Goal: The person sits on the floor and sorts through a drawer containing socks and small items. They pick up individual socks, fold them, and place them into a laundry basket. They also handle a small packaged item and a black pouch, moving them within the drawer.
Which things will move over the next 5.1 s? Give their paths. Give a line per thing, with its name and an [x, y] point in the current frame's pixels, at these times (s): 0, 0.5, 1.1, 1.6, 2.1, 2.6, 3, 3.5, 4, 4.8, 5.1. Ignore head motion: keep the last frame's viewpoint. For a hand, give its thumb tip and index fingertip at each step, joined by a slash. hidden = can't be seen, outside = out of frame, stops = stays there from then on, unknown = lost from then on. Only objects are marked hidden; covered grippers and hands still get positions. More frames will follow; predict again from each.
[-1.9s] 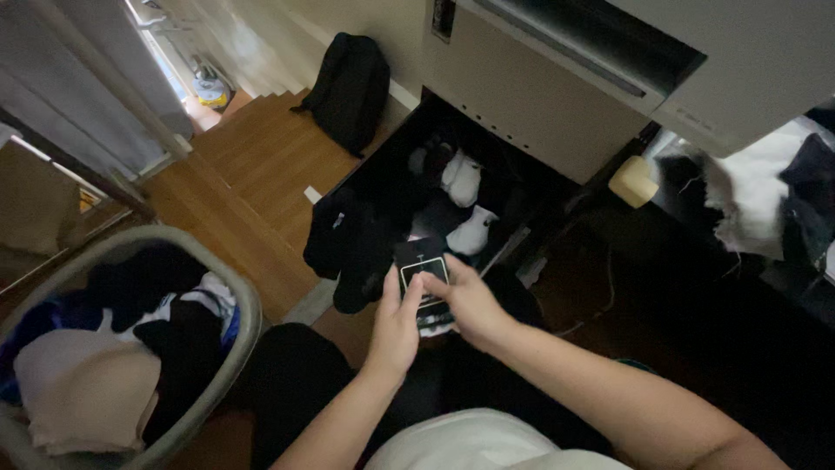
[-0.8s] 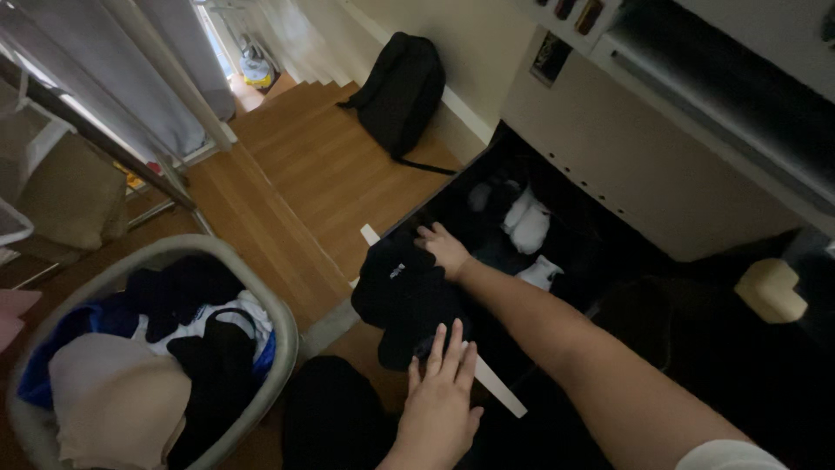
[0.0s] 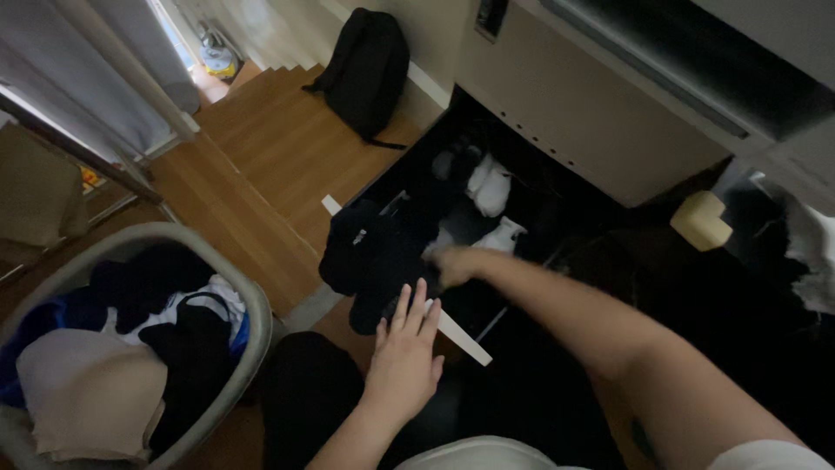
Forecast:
black ankle sock with white logo: hidden [431, 258] [484, 250] [502, 345] [483, 365] [490, 384] [498, 332] [479, 328] [481, 318] [489, 325] [494, 334]
left hand: [440, 361]/[434, 302] [436, 362]/[433, 304] [457, 313]/[440, 266] [466, 349]/[468, 296] [399, 350]/[404, 326] [419, 357]/[458, 372] [454, 340]/[458, 322] [416, 310]/[433, 308] [406, 304]/[425, 318] [451, 333]/[453, 321] [443, 327]/[438, 320]
right hand: [439, 291]/[425, 259] [430, 273]/[423, 256] [514, 239]/[507, 242] [539, 374]/[537, 304] [572, 340]/[556, 359] [569, 304]/[556, 322] [561, 305]/[537, 291] [529, 320]/[542, 310] [564, 274]/[547, 279] [544, 282]/[548, 271] [538, 294]/[544, 297]

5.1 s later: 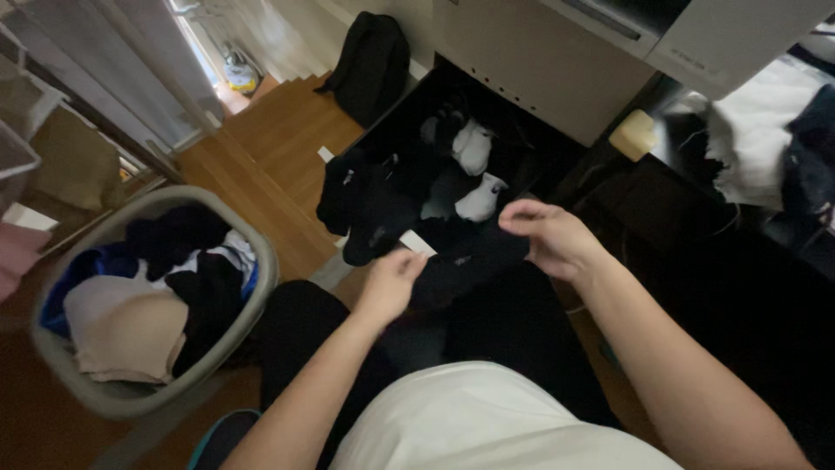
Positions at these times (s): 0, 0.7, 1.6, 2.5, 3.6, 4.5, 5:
black ankle sock with white logo: [467, 261] [472, 271] [472, 271] [367, 199] [378, 182] [385, 190] [385, 190]
plain dark navy sock: hidden hidden hidden hidden [446, 224] [467, 179] [458, 218]
left hand: [423, 257]/[422, 258] [330, 182]/[321, 170] [464, 283]/[462, 256] [351, 216]/[338, 191] [410, 259]/[402, 216] [414, 249]/[403, 212] [447, 250]/[438, 200]
right hand: [502, 220]/[506, 222] [474, 247]/[470, 243] [465, 240]/[458, 244] [394, 177]/[389, 172] [445, 216]/[446, 219] [488, 162]/[484, 155] [474, 209]/[490, 193]

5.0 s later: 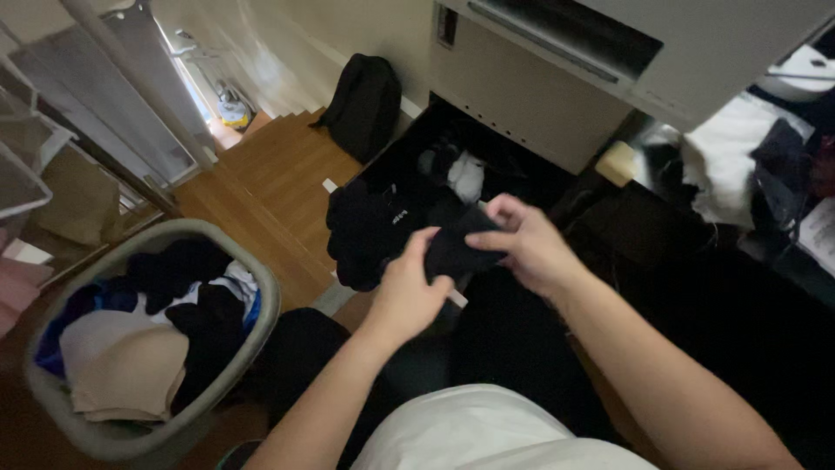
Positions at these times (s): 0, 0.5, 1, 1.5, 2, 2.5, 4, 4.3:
plain dark navy sock: [457, 245] [446, 270] [449, 238] [432, 226] [449, 238] [428, 256] [420, 259] [422, 244]
left hand: [447, 277]/[436, 229] [387, 288]/[388, 268] [361, 264]/[382, 228] [340, 234]/[366, 221] [392, 282]/[403, 241] [382, 253]/[407, 247] [353, 246]/[368, 234] [362, 245]/[377, 230]
right hand: [471, 237]/[485, 221] [494, 227]/[498, 219] [537, 177]/[523, 217] [531, 196]/[509, 200] [515, 207]/[517, 198] [484, 248]/[481, 232] [507, 227]/[509, 231] [496, 217]/[494, 199]

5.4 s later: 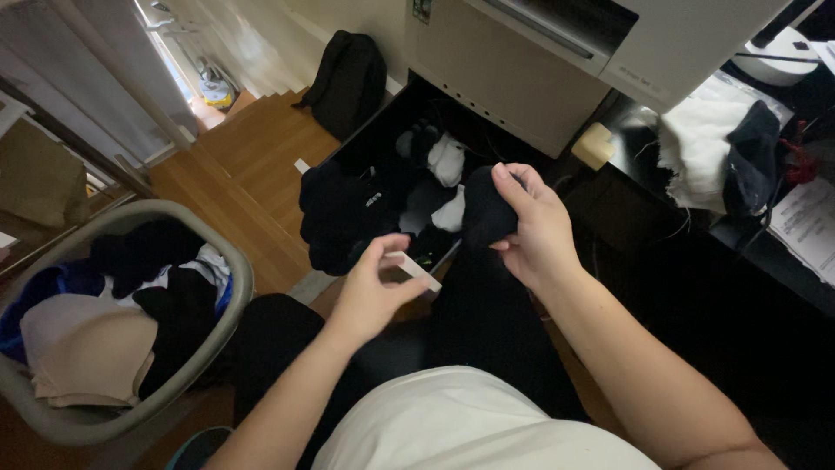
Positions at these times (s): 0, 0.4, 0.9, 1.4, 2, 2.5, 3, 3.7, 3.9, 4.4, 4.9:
plain dark navy sock: [484, 225] [470, 219] [383, 230] [398, 222] [382, 209] [398, 258] [421, 280] [378, 214] [385, 202] [417, 228] [395, 265]
left hand: [429, 282]/[409, 238] [410, 256]/[407, 246] [304, 196]/[313, 199] [291, 205]/[306, 211] [316, 201]/[322, 200] [383, 239]/[382, 235] [385, 240]/[391, 247] [283, 188]/[308, 204] [300, 193]/[320, 195] [377, 264]/[376, 260] [369, 308]/[355, 286]
right hand: [500, 169]/[497, 178] [532, 147]/[542, 163] [447, 206]/[452, 225] [480, 183]/[478, 194] [479, 188]/[459, 195] [418, 282]/[410, 238] [424, 244]/[414, 240] [451, 193]/[444, 210] [475, 181]/[459, 183] [469, 186]/[472, 180] [425, 244]/[411, 233]

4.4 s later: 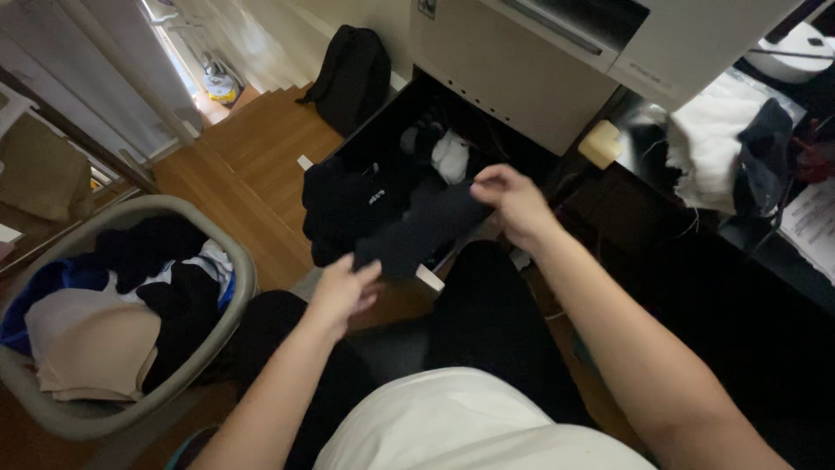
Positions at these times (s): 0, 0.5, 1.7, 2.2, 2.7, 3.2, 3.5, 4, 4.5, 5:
plain dark navy sock: [421, 231] [398, 267] [387, 281] [387, 281] [387, 281] [387, 281] [387, 281] [387, 281] [387, 281] [405, 268]
plain dark navy sock: hidden hidden [441, 164] [399, 229] [364, 229] [352, 223] [372, 237] [363, 206] [378, 215] [486, 221]
black sock with neon green trim: hidden hidden [439, 183] [428, 219] [452, 196] hidden hidden hidden hidden [424, 220]
left hand: [380, 264]/[379, 260] [372, 308]/[358, 286] [393, 246]/[387, 229] [387, 215]/[389, 214] [339, 212]/[348, 199] [329, 207]/[344, 197] [313, 196]/[341, 189] [253, 185]/[289, 177] [280, 194]/[312, 188] [395, 289]/[376, 268]
right hand: [475, 186]/[478, 181] [429, 243]/[416, 232] [454, 193]/[444, 160] [467, 221]/[441, 224] [458, 207]/[477, 182] [412, 215]/[401, 198] [398, 263]/[399, 247] [434, 211]/[429, 183] [446, 216]/[438, 184] [477, 190]/[479, 178]

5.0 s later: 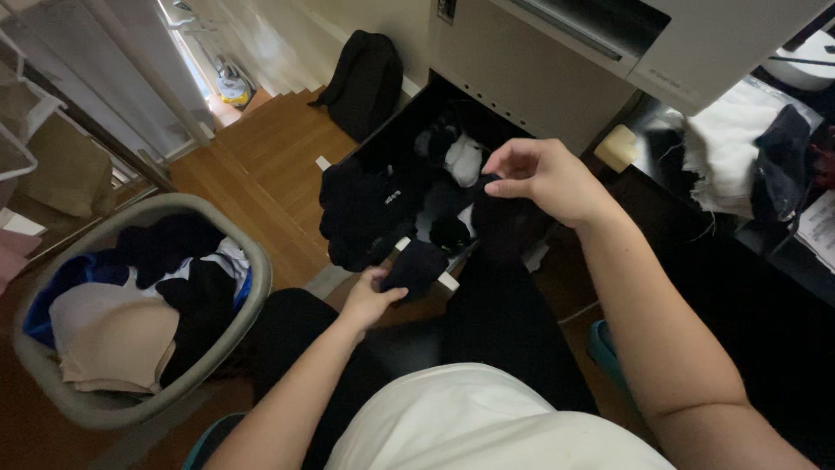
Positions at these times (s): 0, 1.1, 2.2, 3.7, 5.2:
plain dark navy sock: [415, 269] [371, 230] [416, 258] [364, 230] [401, 252]
plain dark navy sock: [498, 222] [433, 243] [420, 262] [367, 236] [409, 255]
left hand: [404, 290]/[385, 269] [362, 202]/[371, 164] [388, 210]/[402, 212] [283, 170]/[293, 165] [394, 220]/[401, 208]
right hand: [489, 192]/[491, 179] [464, 250]/[441, 221] [426, 239]/[432, 238] [407, 267]/[403, 275] [423, 230]/[427, 213]

